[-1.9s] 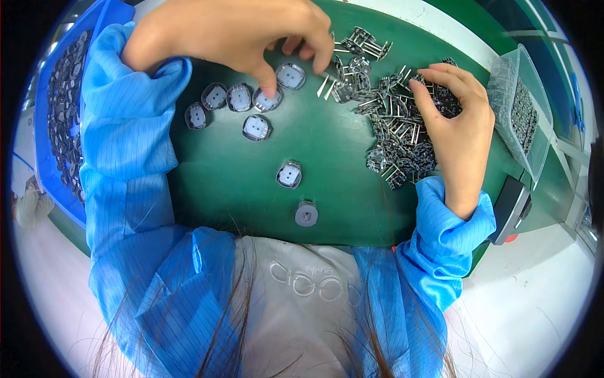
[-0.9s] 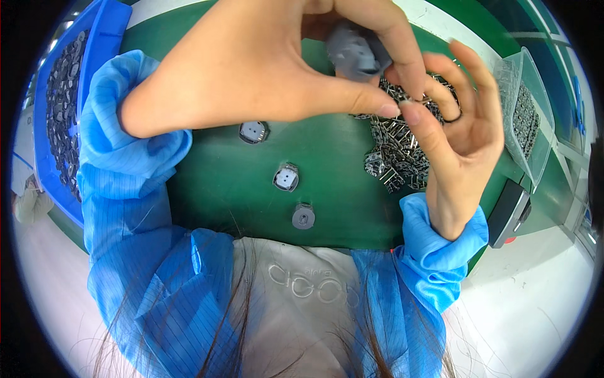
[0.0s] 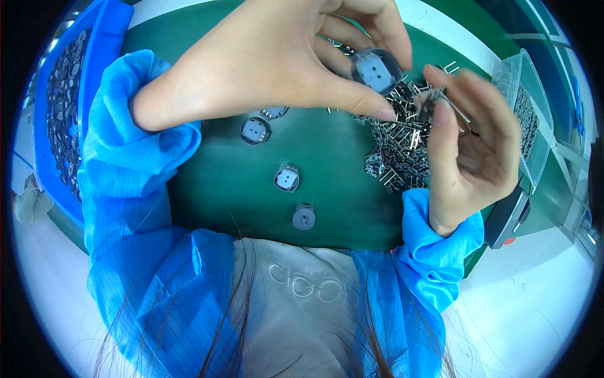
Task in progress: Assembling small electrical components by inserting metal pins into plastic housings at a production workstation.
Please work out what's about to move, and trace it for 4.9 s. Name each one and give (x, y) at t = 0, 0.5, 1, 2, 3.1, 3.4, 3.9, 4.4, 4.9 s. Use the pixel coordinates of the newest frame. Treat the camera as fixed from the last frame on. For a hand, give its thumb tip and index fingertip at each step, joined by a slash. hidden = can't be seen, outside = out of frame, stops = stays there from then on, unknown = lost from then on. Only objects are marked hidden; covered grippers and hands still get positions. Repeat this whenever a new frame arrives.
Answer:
gray plastic housing: (376, 72) (388, 79) (386, 108) (380, 107) (396, 117) (378, 132) hidden hidden hidden
gray plastic housing: (228, 89) (228, 89) (228, 89) (228, 89) (228, 89) (228, 89) (228, 89) (228, 89) (334, 38)
black insert with metal pins: (434, 107) (431, 103) (396, 113) (390, 112) (411, 122) hidden hidden hidden hidden
black insert with metal pins: hidden hidden hidden hidden hidden hidden hidden (404, 46) (374, 46)
left hand: (385, 123)/(409, 68) (392, 101)/(427, 50) (383, 136)/(412, 77) (369, 126)/(391, 74) (382, 151)/(441, 112) (377, 151)/(427, 120) outside (217, 100)/(267, 66) (309, 65)/(324, 28)
right hand: (424, 106)/(448, 72) (429, 108)/(438, 83) (404, 112)/(418, 99) (403, 107)/(414, 91) (404, 134)/(364, 68) (364, 130)/(350, 79) (388, 45)/(378, 19) (409, 47)/(389, 32) (363, 74)/(339, 23)

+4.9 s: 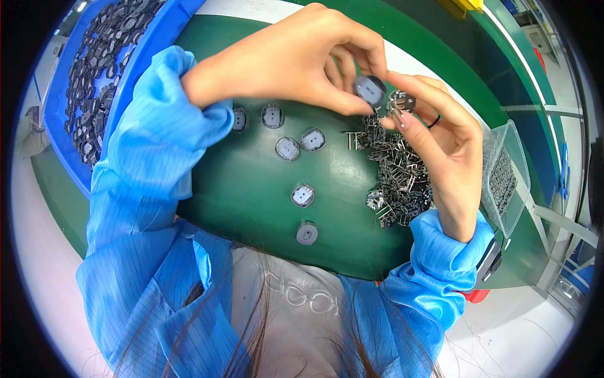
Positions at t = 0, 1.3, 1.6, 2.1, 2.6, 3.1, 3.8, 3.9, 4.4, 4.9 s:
gray plastic housing: (369, 91) (390, 119) (379, 124) (382, 119) hidden hidden hidden hidden hidden hidden
gray plastic housing: (312, 139) (312, 139) (312, 139) (312, 139) (312, 139) (312, 139) (363, 89) (375, 88) (380, 110) (382, 113)
black insert with metal pins: (400, 104) (402, 126) (390, 129) (391, 122) hidden hidden hidden hidden hidden hidden
black insert with metal pins: hidden hidden hidden hidden hidden hidden (389, 98) (387, 94) (389, 118) (393, 115)
left hand: (348, 106)/(366, 81) (371, 147)/(395, 104) (367, 148)/(386, 113) (377, 133)/(403, 107) (319, 7)/outside (304, 125)/(336, 104) (339, 109)/(370, 84) (351, 113)/(381, 83) (362, 139)/(396, 108) (376, 147)/(403, 109)
right hand: (388, 122)/(382, 82) (414, 125)/(419, 111) (408, 126)/(412, 116) (381, 122)/(374, 97) (396, 109)/(396, 91) (372, 112)/(374, 88) (393, 109)/(400, 90) (394, 105)/(399, 93) (400, 112)/(401, 88) (408, 115)/(414, 101)

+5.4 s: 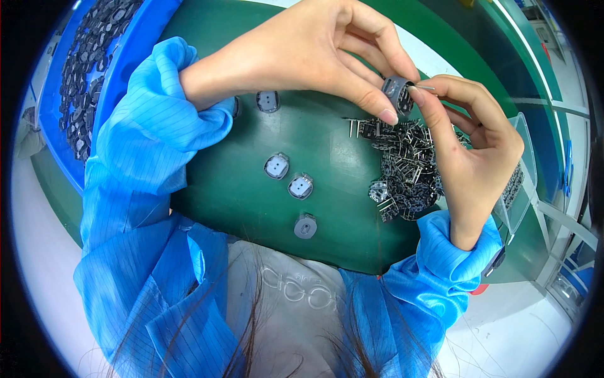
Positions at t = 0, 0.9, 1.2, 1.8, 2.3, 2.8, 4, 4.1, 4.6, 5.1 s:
gray plastic housing: (268, 100) (268, 100) (268, 100) (268, 100) (283, 95) (346, 44) (384, 83) (392, 83) (391, 91) (398, 91)
black insert with metal pins: hidden hidden hidden hidden (429, 65) hidden (398, 92) (411, 89) (403, 95) (407, 96)
left hand: (388, 118)/(409, 83) (381, 114)/(408, 83) (382, 106)/(414, 73) outside (262, 100)/(302, 89) (346, 68)/(361, 42) (382, 112)/(388, 76) (383, 114)/(388, 79) (387, 120)/(390, 85) (379, 109)/(393, 65)
right hand: (416, 93)/(422, 82) (420, 87)/(432, 67) (405, 86)/(379, 66) (406, 78)/(410, 63) (423, 73)/(424, 66) (407, 73)/(411, 68) (401, 90)/(407, 72) (407, 87)/(413, 68) (410, 84)/(412, 74) (411, 89)/(424, 55)

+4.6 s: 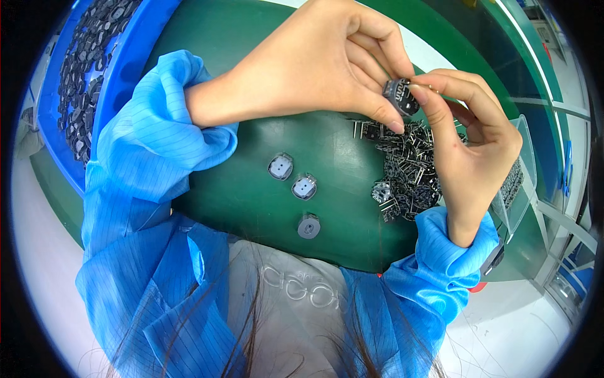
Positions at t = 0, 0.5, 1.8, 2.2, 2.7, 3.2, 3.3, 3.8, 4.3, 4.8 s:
gray plastic housing: (304, 186) (304, 186) (304, 186) (339, 132) (381, 75) (401, 78) (398, 84) (392, 91) (391, 91) hidden
black insert with metal pins: hidden hidden (395, 95) (414, 72) (397, 71) (415, 88) (409, 90) (402, 94) (403, 93) hidden
left hand: (391, 122)/(395, 87) (383, 111)/(399, 67) (326, 70)/(368, 55) (325, 138)/(344, 122) (388, 107)/(390, 77) (397, 106)/(403, 72) (389, 110)/(400, 75) (380, 107)/(398, 80) (386, 98)/(422, 93) outside
right hand: (415, 87)/(417, 76) (417, 92)/(430, 59) (393, 93)/(397, 83) (414, 77)/(423, 69) (403, 90)/(409, 58) (431, 78)/(439, 59) (423, 81)/(433, 65) (404, 87)/(419, 66) (394, 90)/(381, 68) (374, 107)/(380, 94)

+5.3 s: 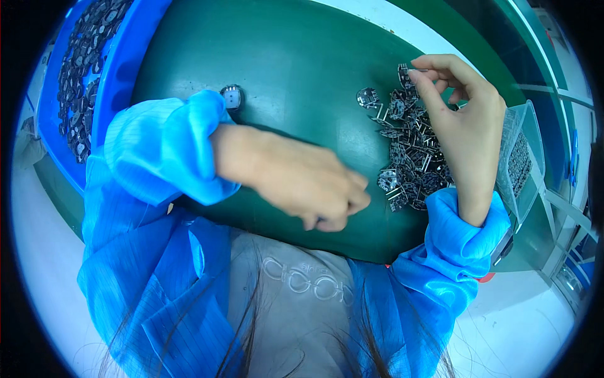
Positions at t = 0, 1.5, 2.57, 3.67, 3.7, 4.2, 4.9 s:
gray plastic housing: hidden (408, 73) (401, 78) (399, 79) (398, 79) (397, 60) hidden
black insert with metal pins: (406, 77) (438, 78) (412, 80) (410, 83) (409, 83) (409, 62) hidden
left hand: (320, 227)/(324, 218) (393, 103)/(403, 72) (391, 103)/(400, 67) (394, 99)/(405, 63) (393, 98)/(405, 62) (381, 70)/(424, 61) (269, 12)/outside
right hand: (419, 77)/(423, 66) (448, 74)/(454, 46) (425, 74)/(436, 61) (426, 79)/(434, 59) (424, 77)/(434, 54) (394, 67)/(383, 34) (383, 61)/(379, 55)

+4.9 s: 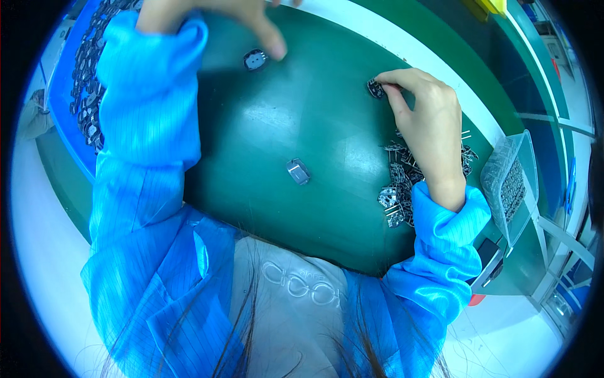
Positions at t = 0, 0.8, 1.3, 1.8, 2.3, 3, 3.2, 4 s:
gray plastic housing: (255, 60) (386, 82) (400, 94) (399, 99) (434, 65) hidden hidden hidden
gray plastic housing: (298, 172) (298, 172) (298, 172) (298, 172) (298, 172) (301, 171) (369, 116) (413, 79)
black insert with metal pins: (376, 89) (411, 97) (409, 100) (407, 103) (442, 72) hidden hidden hidden
black insert with metal pins: hidden hidden hidden hidden hidden hidden (425, 92) (437, 102)
left hand: (307, 25)/outside (372, 108)/(401, 85) (389, 116)/(402, 83) (386, 114)/(395, 85) (423, 65)/(449, 57) (288, 176)/(311, 178) (358, 126)/(376, 125) (401, 106)/(415, 81)
right hand: (400, 88)/(397, 82) (413, 95)/(419, 74) (418, 94)/(428, 79) (412, 93)/(423, 73) (441, 84)/(443, 68) (405, 100)/(415, 96) (416, 94)/(422, 82) (437, 96)/(443, 72)

